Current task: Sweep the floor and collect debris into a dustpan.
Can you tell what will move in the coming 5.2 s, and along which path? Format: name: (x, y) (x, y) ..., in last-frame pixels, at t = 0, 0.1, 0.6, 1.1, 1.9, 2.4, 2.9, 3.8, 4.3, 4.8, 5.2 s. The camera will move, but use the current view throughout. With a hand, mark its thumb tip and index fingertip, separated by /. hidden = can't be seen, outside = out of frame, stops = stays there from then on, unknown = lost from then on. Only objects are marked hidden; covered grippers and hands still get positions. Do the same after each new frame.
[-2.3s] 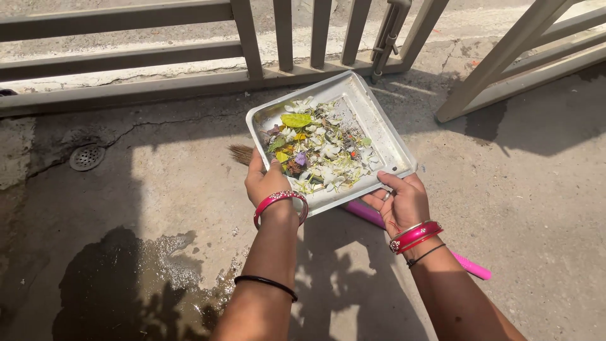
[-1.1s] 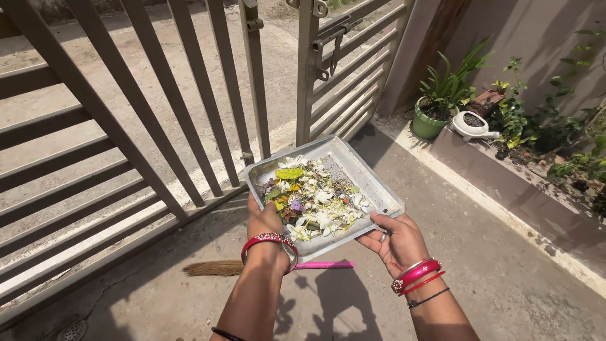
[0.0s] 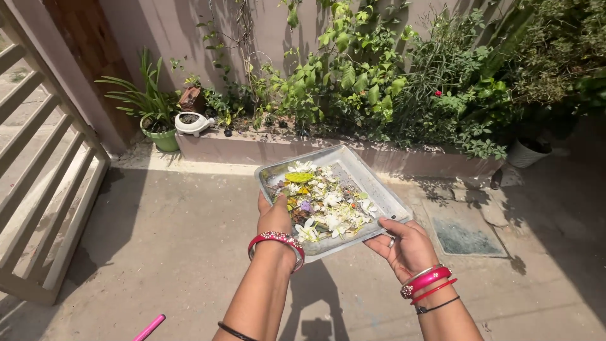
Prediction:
gray dustpan: (331, 201) (366, 200) (497, 194) outside outside outside outside outside outside outside outside
pile of flower and leaf debris: (320, 202) (354, 201) (487, 194) (596, 196) outside outside outside outside outside outside outside
left hand: (281, 195)/(269, 187) (319, 192)/(306, 182) (456, 174)/(437, 167) (572, 165)/(543, 161) outside outside outside outside outside outside outside
right hand: (385, 218)/(376, 218) (419, 221)/(408, 222) (550, 230)/(540, 234) outside outside outside outside outside outside outside outside

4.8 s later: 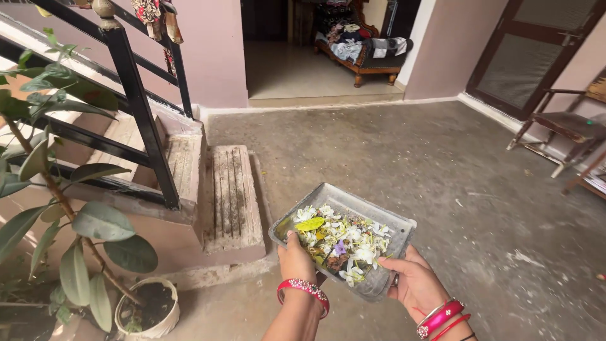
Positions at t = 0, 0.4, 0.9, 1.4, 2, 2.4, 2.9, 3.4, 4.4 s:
gray dustpan: (342, 240) (330, 161) (340, 112) (323, 88) (297, 68) (288, 57) (264, 50) (244, 45) (203, 67)
pile of flower and leaf debris: (339, 242) (328, 156) (341, 109) (324, 84) (298, 65) (289, 54) (265, 48) (245, 44) (204, 67)
left hand: (290, 232)/(297, 231) (291, 153)/(293, 161) (308, 111)/(311, 117) (298, 92)/(298, 98) (278, 70)/(279, 74) (275, 60)/(273, 64) (253, 57)/(251, 58) (237, 52)/(234, 55) (205, 73)/(201, 75)
right hand: (383, 259)/(381, 237) (361, 169)/(358, 159) (367, 116)/(360, 108) (342, 88)/(338, 87) (315, 69)/(309, 68) (303, 58)/(296, 56) (278, 47)/(272, 47) (256, 42)/(249, 43) (211, 63)/(202, 66)

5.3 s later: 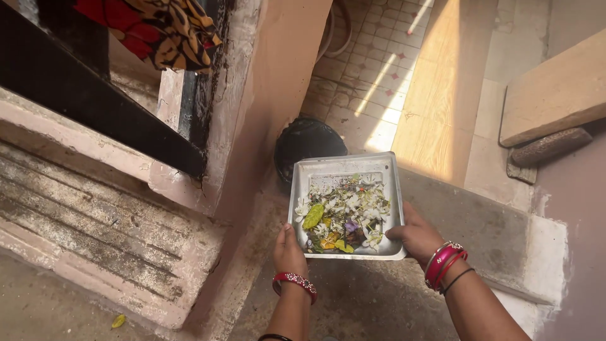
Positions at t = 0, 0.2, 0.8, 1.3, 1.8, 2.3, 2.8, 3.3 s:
gray dustpan: (346, 207) (338, 190) (328, 172) (328, 177) (324, 178) (330, 189) (341, 187) (345, 195)
pile of flower and leaf debris: (343, 216) (335, 200) (300, 162) (300, 162) (300, 162) (300, 162) (300, 162) hidden
left hand: (287, 225)/(289, 220) (290, 216)/(282, 216) (293, 192)/(290, 194) (289, 193)/(285, 197) (291, 192)/(289, 201) (295, 199)/(290, 205) (295, 191)/(296, 199) (279, 196)/(277, 210)
right hand: (389, 233)/(385, 205) (374, 209)/(370, 186) (350, 183)/(355, 165) (347, 193)/(360, 172) (353, 163)/(355, 169) (368, 176)/(366, 183) (391, 177)/(388, 189) (394, 220)/(418, 186)

